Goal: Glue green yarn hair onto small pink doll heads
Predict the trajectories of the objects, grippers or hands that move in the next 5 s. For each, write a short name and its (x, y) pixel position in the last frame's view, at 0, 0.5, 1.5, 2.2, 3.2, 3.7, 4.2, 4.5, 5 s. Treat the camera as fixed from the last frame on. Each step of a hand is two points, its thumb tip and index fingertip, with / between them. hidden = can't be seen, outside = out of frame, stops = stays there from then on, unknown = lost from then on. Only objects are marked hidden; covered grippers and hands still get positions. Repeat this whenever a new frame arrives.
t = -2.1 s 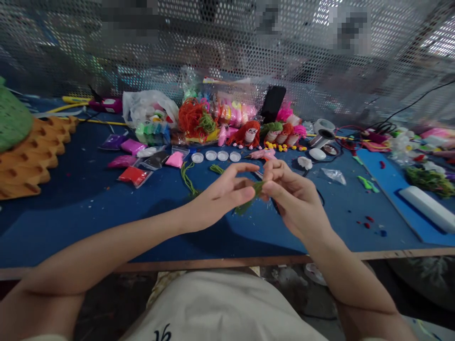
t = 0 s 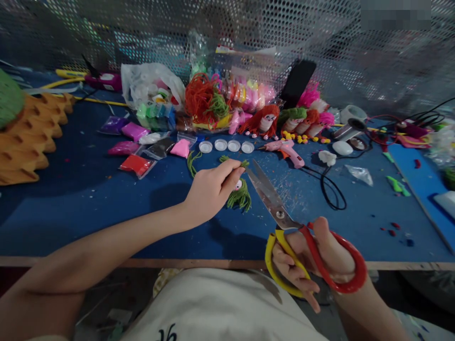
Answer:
scissors with red and yellow handles: (286, 224) (286, 221) (292, 193) (298, 206) (291, 192) (294, 197) (304, 234) (296, 233) (293, 234)
bundle of long green yarn: (235, 170) (240, 174) (251, 186) (253, 180) (235, 195) (236, 196) (240, 172) stops
left hand: (241, 170)/(240, 174) (244, 177)/(244, 178) (259, 181)/(255, 198) (243, 171)/(243, 175) (245, 188)/(242, 202) (244, 182)/(241, 200) (244, 174)/(242, 185) (245, 171)/(243, 184) (243, 173)/(240, 188)
right hand: (323, 215)/(290, 266) (325, 214)/(292, 262) (279, 200)/(281, 180) (278, 182)/(273, 182) (294, 202)/(296, 203) (292, 209)/(298, 209) (357, 241)/(302, 275) (348, 241)/(300, 277) (338, 234)/(290, 276)

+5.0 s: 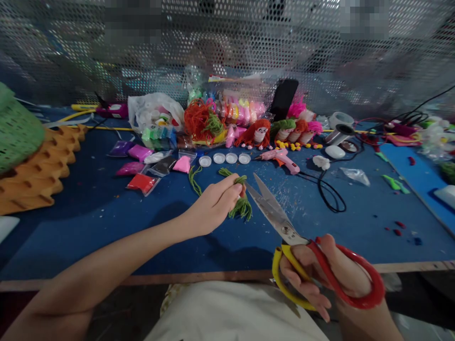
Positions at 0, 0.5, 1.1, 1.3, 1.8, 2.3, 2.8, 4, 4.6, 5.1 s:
scissors with red and yellow handles: (294, 239) (293, 237) (290, 231) (300, 222) (288, 240) (291, 236) (299, 211) (297, 206) stops
bundle of long green yarn: (238, 183) (238, 182) (242, 183) (241, 185) (238, 185) (243, 186) (230, 188) (239, 193) (214, 183) (202, 182)
left hand: (241, 184)/(240, 198) (241, 184)/(240, 198) (244, 187)/(240, 204) (242, 187)/(239, 203) (238, 189)/(240, 193) (240, 192)/(240, 197) (238, 175)/(237, 189) (242, 188)/(239, 203) (220, 172)/(223, 176) (201, 170)/(190, 180)
right hand: (330, 235)/(294, 282) (337, 235)/(309, 276) (316, 217)/(300, 267) (321, 215)/(305, 267) (330, 235)/(299, 282) (332, 230)/(301, 273) (291, 223)/(308, 235) (254, 181)/(254, 182) (256, 182)/(250, 177) (259, 179)/(255, 179)

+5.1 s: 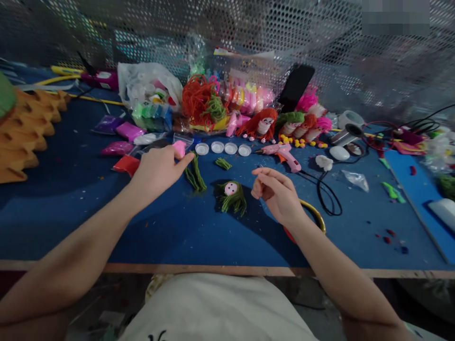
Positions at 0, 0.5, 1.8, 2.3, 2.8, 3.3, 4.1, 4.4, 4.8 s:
bundle of long green yarn: (196, 171) (201, 168) (210, 162) (192, 168) stops
single green yarn strand: hidden hidden (236, 181) (246, 191) (243, 194) (239, 199) (238, 199) (239, 200) (244, 192)
left hand: (196, 158)/(183, 168) (204, 167)/(201, 167) (213, 167)/(205, 153) (232, 188)/(236, 185) (241, 199)/(240, 200) (238, 190)/(236, 192) (239, 194)/(236, 197) (242, 198)/(238, 199) (240, 192)/(242, 201)
right hand: (258, 175)/(253, 174) (259, 174)/(255, 175) (253, 179)/(252, 183) (253, 184)/(255, 189) (245, 191)/(246, 192) (246, 193)/(241, 202) (236, 203)/(234, 206) (235, 204)/(233, 205) (246, 190)/(248, 196)

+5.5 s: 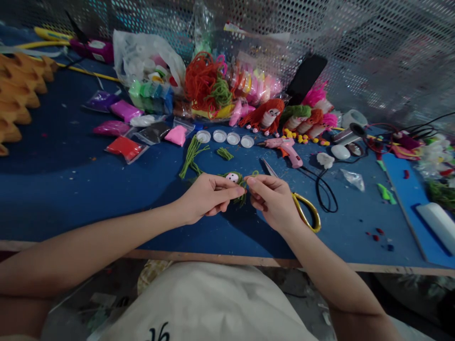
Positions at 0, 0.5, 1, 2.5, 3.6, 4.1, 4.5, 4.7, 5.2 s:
pink doll head with green yarn hair: (233, 184) (233, 184) (233, 184) (233, 184) (233, 184) (233, 184) (238, 182) (248, 179) (254, 177)
single green yarn strand: (246, 186) (245, 186) (245, 187) (244, 186) (240, 198) hidden hidden hidden hidden
left hand: (245, 191)/(241, 199) (246, 191)/(244, 199) (246, 193)/(239, 202) (245, 191)/(247, 195) (242, 203)/(235, 203) (228, 172)/(225, 175) (228, 168)/(223, 171) (228, 166)/(224, 171) (234, 178)/(233, 183)
right hand: (247, 179)/(247, 185) (244, 180)/(246, 188) (245, 180)/(246, 187) (245, 188)/(246, 190) (243, 204)/(238, 193) (232, 196)/(236, 172) (233, 188)/(237, 174) (236, 183)/(239, 169) (235, 186)/(241, 172)

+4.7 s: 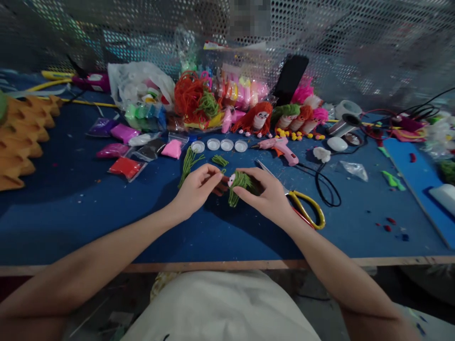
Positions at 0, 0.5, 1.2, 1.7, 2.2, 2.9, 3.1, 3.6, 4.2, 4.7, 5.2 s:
pink doll head with green yarn hair: (238, 185) (241, 184) (232, 180) (226, 178) (222, 172) (223, 173) (224, 173) (224, 173) (224, 174) (225, 174) (222, 182)
pink hot glue gun: (279, 146) (279, 146) (279, 146) (283, 144) (295, 145) (271, 161) (270, 161) (271, 161) (276, 163) (287, 150) (281, 151)
left hand: (223, 173)/(220, 178) (229, 184)/(229, 189) (223, 178)/(226, 182) (218, 181)/(221, 184) (217, 180)/(221, 183) (218, 182)/(222, 184) (218, 181)/(221, 184) (219, 181)/(222, 184) (220, 180)/(222, 184) (220, 181)/(222, 183) (223, 187)/(228, 187)
right hand: (233, 189)/(234, 174) (231, 192)/(237, 177) (259, 160)/(256, 167) (283, 153)/(292, 148) (278, 157)/(293, 147) (267, 168)/(270, 163) (270, 167)/(269, 165) (272, 168)/(272, 169) (271, 168)/(272, 151) (282, 151)/(294, 146) (236, 185)/(228, 187)

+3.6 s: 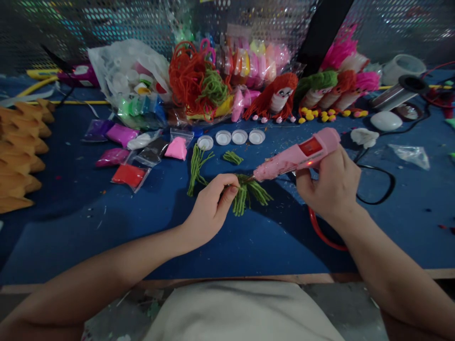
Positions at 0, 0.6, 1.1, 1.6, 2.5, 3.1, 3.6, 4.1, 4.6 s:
pink doll head with green yarn hair: (245, 188) (244, 188) (244, 188) (245, 198) (243, 190) stops
pink hot glue gun: (300, 156) (309, 160) (317, 137) (312, 140) stops
left hand: (235, 188)/(238, 191) (235, 187)/(238, 191) (236, 187)/(239, 190) (240, 195)/(247, 195) (240, 189)/(235, 171) (244, 193)/(237, 173) (246, 195)/(238, 173) stops
right hand: (300, 164)/(301, 166) (301, 165)/(304, 144) (310, 138)/(327, 129) (256, 192)/(248, 196) (273, 181)/(269, 174) (263, 184)/(258, 184) (258, 189)/(253, 189) (258, 191)/(251, 195) (259, 192)/(255, 192)

